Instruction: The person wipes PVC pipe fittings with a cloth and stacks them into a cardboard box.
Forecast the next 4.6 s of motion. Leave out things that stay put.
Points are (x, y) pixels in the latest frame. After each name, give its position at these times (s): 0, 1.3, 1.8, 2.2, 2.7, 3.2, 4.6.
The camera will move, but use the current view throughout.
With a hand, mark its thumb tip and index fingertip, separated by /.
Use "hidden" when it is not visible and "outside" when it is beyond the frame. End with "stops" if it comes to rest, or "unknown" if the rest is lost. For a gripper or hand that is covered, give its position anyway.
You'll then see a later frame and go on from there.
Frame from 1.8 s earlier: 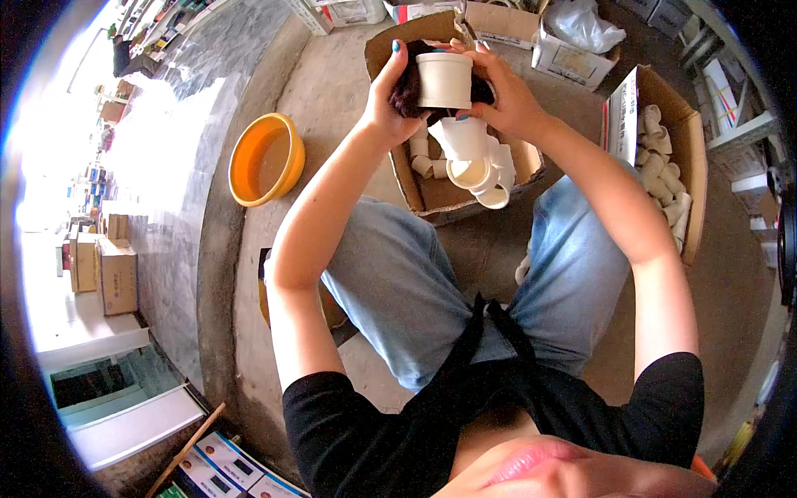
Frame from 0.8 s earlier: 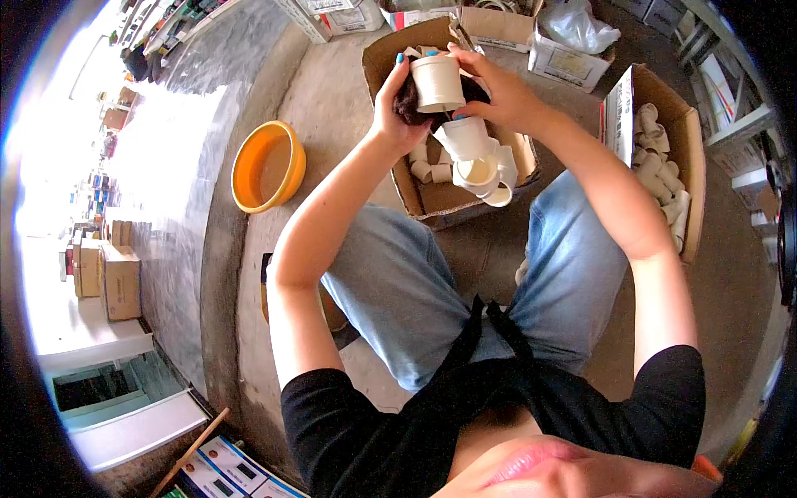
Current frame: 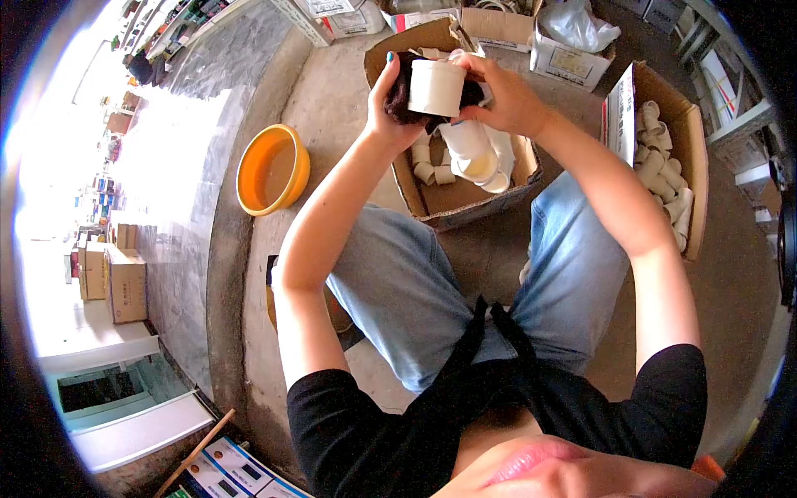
dark brown cloth: (402, 95) (417, 73) (425, 86) (427, 91) (424, 111) (426, 111) (420, 91)
strung bunch of white PVC fittings: (461, 124) (467, 107) (469, 116) (478, 101) (478, 125) (472, 127) (461, 136)
left hand: (388, 57)/(431, 60) (399, 77)/(397, 58) (438, 91)/(435, 59) (422, 89)/(407, 48) (427, 103)/(429, 79) (413, 90)/(420, 66) (430, 100)/(424, 80)
right hand: (458, 119)/(455, 64) (465, 78)/(461, 60) (468, 89)/(463, 50) (473, 95)/(473, 44) (467, 115)/(462, 67) (461, 109)/(459, 58) (463, 82)/(461, 80)

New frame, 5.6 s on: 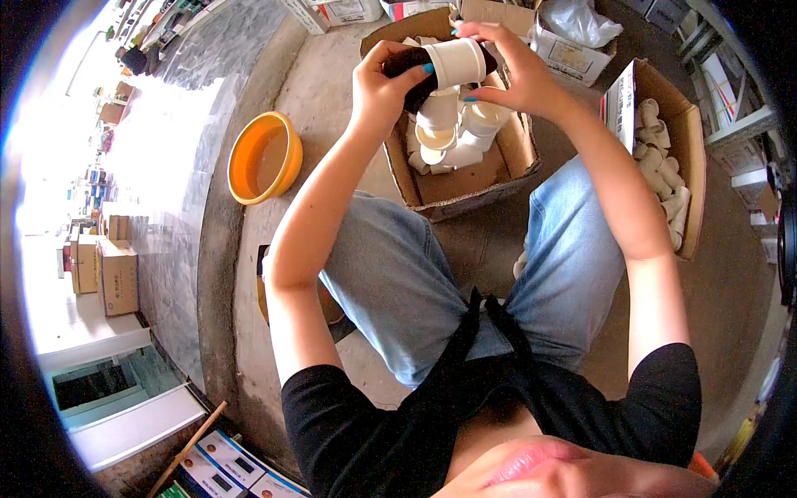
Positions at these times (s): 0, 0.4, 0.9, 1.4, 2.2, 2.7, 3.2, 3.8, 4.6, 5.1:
strung bunch of white PVC fittings: (455, 106) (457, 107) (466, 114) (457, 114) (452, 110) (452, 104) (456, 124) (450, 100) (448, 100) (455, 125)
left hand: (426, 73)/(414, 59) (427, 70)/(415, 56) (433, 74)/(421, 58) (431, 69)/(416, 57) (419, 61)/(410, 52) (414, 56)/(407, 49) (429, 67)/(419, 58) (412, 54)/(408, 49) (404, 51)/(405, 48) (422, 63)/(417, 53)
right hand: (470, 85)/(464, 31) (475, 73)/(470, 39) (479, 62)/(463, 39) (470, 65)/(465, 70) (466, 76)/(463, 56) (462, 86)/(460, 25) (473, 64)/(464, 78) (465, 89)/(462, 39) (459, 91)/(463, 39) (475, 51)/(457, 84)

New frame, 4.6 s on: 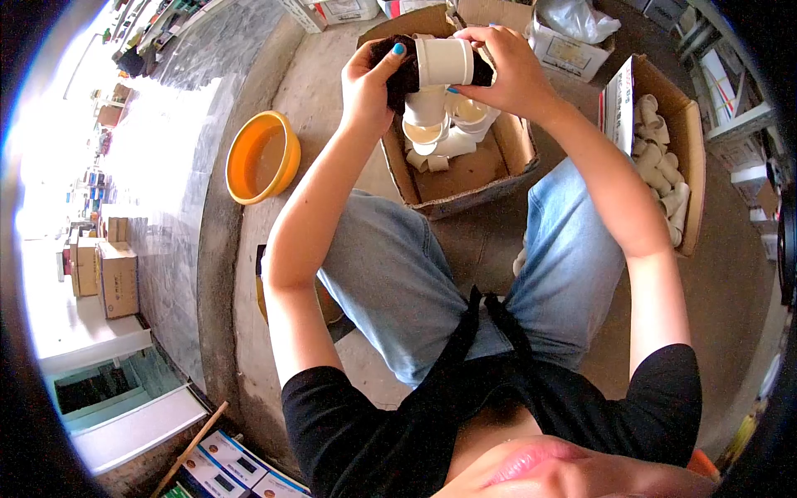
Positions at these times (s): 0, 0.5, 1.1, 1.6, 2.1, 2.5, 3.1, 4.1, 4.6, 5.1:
dark brown cloth: (398, 68) (413, 72) (400, 68) (399, 71) (404, 72) (408, 71) (415, 65) (424, 147) (418, 130) (407, 131)
strung bunch of white PVC fittings: (445, 97) (453, 122) (445, 111) (445, 98) (447, 124) (447, 96) (461, 116) (473, 111) (455, 93) (468, 102)
left hand: (400, 48)/(401, 45) (419, 60)/(413, 50) (408, 53)/(406, 45) (397, 48)/(401, 44) (409, 53)/(408, 47) (406, 50)/(407, 45) (405, 43)/(406, 40) (463, 110)/(443, 55) (410, 55)/(415, 53) (408, 56)/(410, 50)
right hand: (455, 88)/(459, 35) (472, 47)/(453, 81) (456, 77)/(453, 71) (453, 89)/(454, 30) (461, 68)/(466, 83) (451, 88)/(456, 30) (477, 35)/(461, 57) (464, 51)/(464, 49) (485, 106)/(461, 47) (496, 33)/(464, 58)

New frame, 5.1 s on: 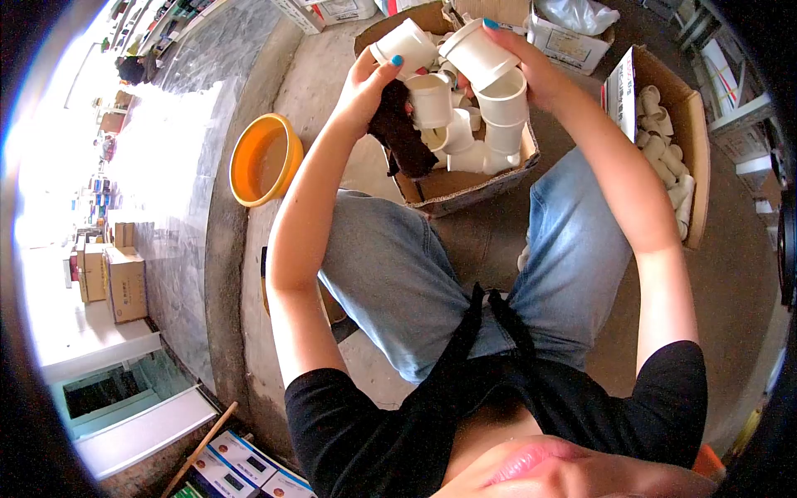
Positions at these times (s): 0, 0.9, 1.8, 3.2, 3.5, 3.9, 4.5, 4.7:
dark brown cloth: (401, 131) (413, 139) (379, 128) (393, 143) (387, 140) (362, 109) (419, 37) (392, 41)
strung bunch of white PVC fittings: (461, 100) (465, 102) (415, 87) (429, 79) (426, 73) (436, 74) (438, 122) (460, 87)
left hand: (398, 56)/(402, 50) (431, 79)/(429, 87) (360, 56)/(379, 62) (407, 85)/(417, 69) (393, 79)/(397, 58) (285, 67)/(301, 44) (440, 14)/outside (376, 15)/(346, 4)
right hand: (485, 27)/(455, 55) (475, 23)/(439, 49) (428, 28)/(406, 33) (434, 42)/(418, 31) (441, 43)/(426, 20) (437, 49)/(439, 15) (445, 45)/(437, 37) (467, 22)/(443, 33)

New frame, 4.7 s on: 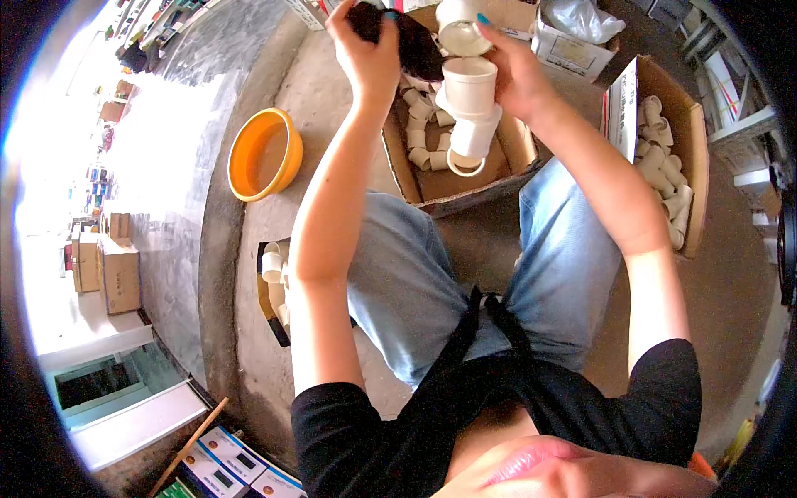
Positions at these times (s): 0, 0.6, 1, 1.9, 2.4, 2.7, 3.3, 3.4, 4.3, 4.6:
dark brown cloth: (405, 40) (472, 50) (433, 41) (240, 239) (219, 333) (234, 326) (270, 298) (272, 299) (249, 232) (329, 169)
strung bunch of white PVC fittings: (470, 90) (494, 80) (476, 81) (267, 203) (241, 303) (256, 294) (305, 267) (307, 265) (284, 277) (284, 277)
left hand: (391, 13)/(360, 0) (497, 57)/(455, 20) (424, 32)/(412, 34) (183, 220)/(190, 204) (185, 329)/(188, 321) (208, 325)/(207, 324) (247, 292)/(242, 295) (246, 293)/(243, 296) (200, 229)/(214, 211) (235, 144)/(281, 106)
right hand: (481, 25)/(455, 34) (523, 18)/(495, 12) (517, 23)/(483, 20) (191, 193)/(200, 189) (184, 329)/(191, 328) (219, 312)/(223, 314) (271, 257)/(283, 242) (275, 246)/(287, 236) (234, 231)/(243, 209) (298, 159)/(298, 132)

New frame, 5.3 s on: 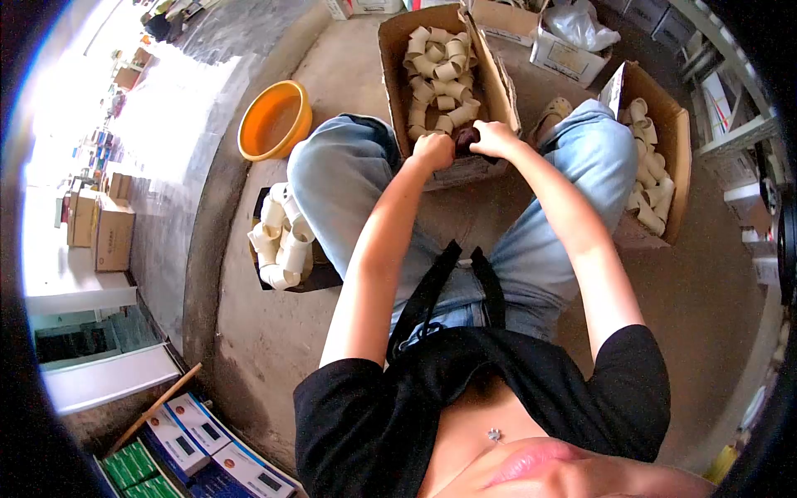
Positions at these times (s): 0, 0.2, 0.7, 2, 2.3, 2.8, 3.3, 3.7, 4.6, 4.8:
dark brown cloth: (466, 138) (468, 150) (475, 132) (477, 91) (476, 87) (480, 84) (484, 46) (468, 39) (482, 74) (465, 58)
strung bunch of white PVC fittings: (438, 115) (438, 115) (438, 115) (440, 123) (440, 122) (443, 119) (450, 98) (452, 81) (427, 101) (434, 94)
left hand: (447, 155)/(446, 155) (450, 166)/(447, 164) (428, 125)/(421, 121) (428, 108)/(431, 101) (427, 108)/(427, 104) (433, 117)/(435, 110) (442, 82)/(428, 78) (433, 57)/(427, 66) (422, 62)/(415, 74) (419, 45)/(429, 65)
right hand: (471, 146)/(478, 129) (470, 158)/(481, 143) (479, 132)/(477, 116) (486, 92)/(482, 85) (488, 86)/(480, 78) (491, 82)/(485, 74) (478, 30)/(486, 25) (459, 19)/(461, 20) (473, 24)/(472, 35) (458, 26)/(454, 36)

